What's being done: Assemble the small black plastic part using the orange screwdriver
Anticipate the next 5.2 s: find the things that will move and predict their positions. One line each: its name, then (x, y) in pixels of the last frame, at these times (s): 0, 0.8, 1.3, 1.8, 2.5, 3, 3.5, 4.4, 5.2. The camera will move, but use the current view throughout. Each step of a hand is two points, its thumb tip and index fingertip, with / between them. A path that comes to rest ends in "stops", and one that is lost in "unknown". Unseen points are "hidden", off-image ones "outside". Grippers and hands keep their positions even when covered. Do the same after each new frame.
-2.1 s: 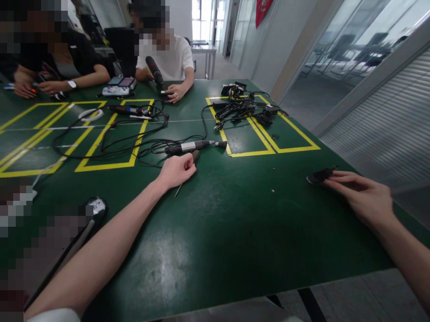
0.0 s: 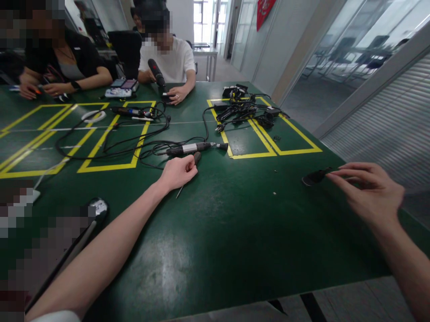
right hand: (328, 173)/(331, 175) (317, 184)/(320, 183) (319, 183)/(320, 181) (319, 183)/(320, 182) (310, 179)/(330, 172) (310, 184)/(327, 173) (312, 184)/(321, 173) unknown

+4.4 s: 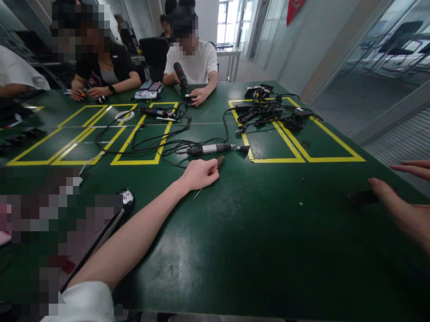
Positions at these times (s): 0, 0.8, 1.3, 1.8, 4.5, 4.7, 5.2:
orange and gray screwdriver: (219, 162) (220, 163) (219, 162) (219, 162) (218, 167) (221, 166) (243, 149)
small black plastic part: (363, 198) (363, 198) (363, 198) hidden (341, 211) (269, 216) (224, 197)
left hand: (214, 172)/(211, 176) (215, 172)/(211, 175) (214, 172)/(211, 175) (214, 172)/(211, 175) (215, 175)/(216, 169) (220, 175)/(226, 159) (245, 160)/(245, 147)

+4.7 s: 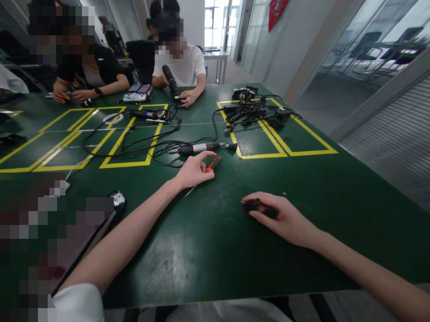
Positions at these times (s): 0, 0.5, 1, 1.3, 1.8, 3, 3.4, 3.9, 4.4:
orange and gray screwdriver: (212, 165) (230, 147) (262, 144) (234, 155) (229, 160) (233, 158) (238, 160) (241, 161) (242, 165)
small black plastic part: (256, 207) (215, 193) (215, 193) (211, 191) (211, 192) (213, 189) (217, 192) stops
left hand: (211, 174)/(216, 158) (232, 156)/(232, 145) (209, 194)/(225, 185) (213, 203)/(221, 200) (212, 202)/(219, 199) (216, 203)/(225, 196) (220, 208)/(222, 197) (216, 204)/(220, 191) (218, 204)/(219, 193)
right hand: (250, 212)/(241, 205) (233, 167)/(224, 160) (257, 128)/(250, 142) (216, 165)/(222, 162) (214, 169)/(213, 162) (235, 138)/(226, 150) (243, 136)/(231, 154) (244, 134)/(236, 155) (243, 137)/(238, 159)

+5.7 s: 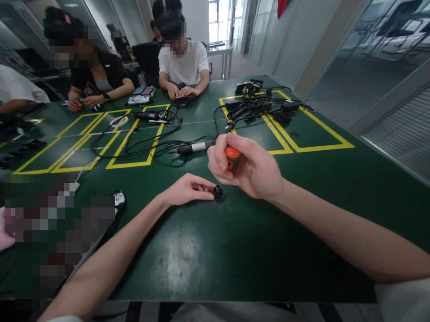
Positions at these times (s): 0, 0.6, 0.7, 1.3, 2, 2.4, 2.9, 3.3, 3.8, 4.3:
orange and gray screwdriver: (231, 160) (228, 162) (226, 163) (230, 163) (229, 160) (231, 162) (229, 159) (230, 160) (236, 160) (236, 169)
left hand: (215, 200)/(218, 190) (218, 204)/(212, 195) (218, 204)/(212, 196) (217, 204)/(217, 193) (218, 203)/(219, 193) (217, 203)/(219, 193) (217, 207)/(218, 191) (219, 204)/(219, 194) (221, 204)/(219, 189) (221, 203)/(219, 193)
right hand: (227, 130)/(226, 161) (228, 136)/(225, 157) (225, 137)/(225, 155) (226, 136)/(224, 164) (229, 137)/(226, 155) (231, 138)/(229, 155) (229, 132)/(227, 156) (230, 135)/(230, 155) (231, 131)/(231, 160) (220, 149)/(226, 163)

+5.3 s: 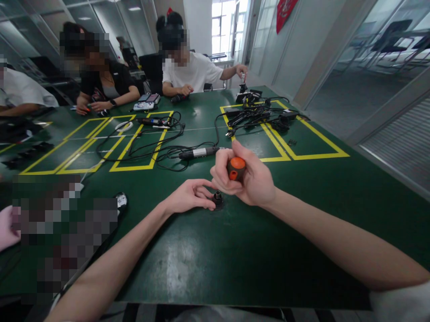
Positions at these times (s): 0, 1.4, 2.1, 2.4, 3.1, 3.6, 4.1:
orange and gray screwdriver: (235, 170) (235, 161) (233, 166) (229, 166) (235, 171) (229, 171) (227, 174)
left hand: (217, 210)/(218, 195) (224, 211)/(220, 197) (224, 209)/(208, 202) stops
right hand: (234, 137)/(226, 175) (237, 131)/(230, 161) (213, 175)/(226, 176) (219, 182)/(221, 176) (218, 186)/(225, 185) (212, 184)/(225, 186) (224, 193)/(221, 188)

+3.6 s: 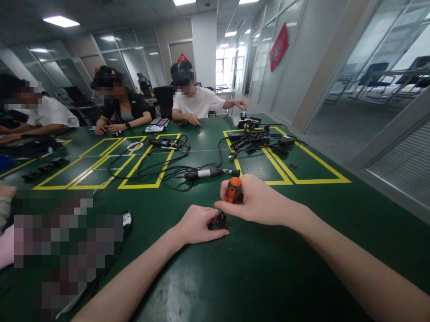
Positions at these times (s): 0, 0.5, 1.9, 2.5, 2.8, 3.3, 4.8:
right hand: (217, 205)/(229, 208) (229, 215)/(225, 209) (225, 215)/(225, 210) stops

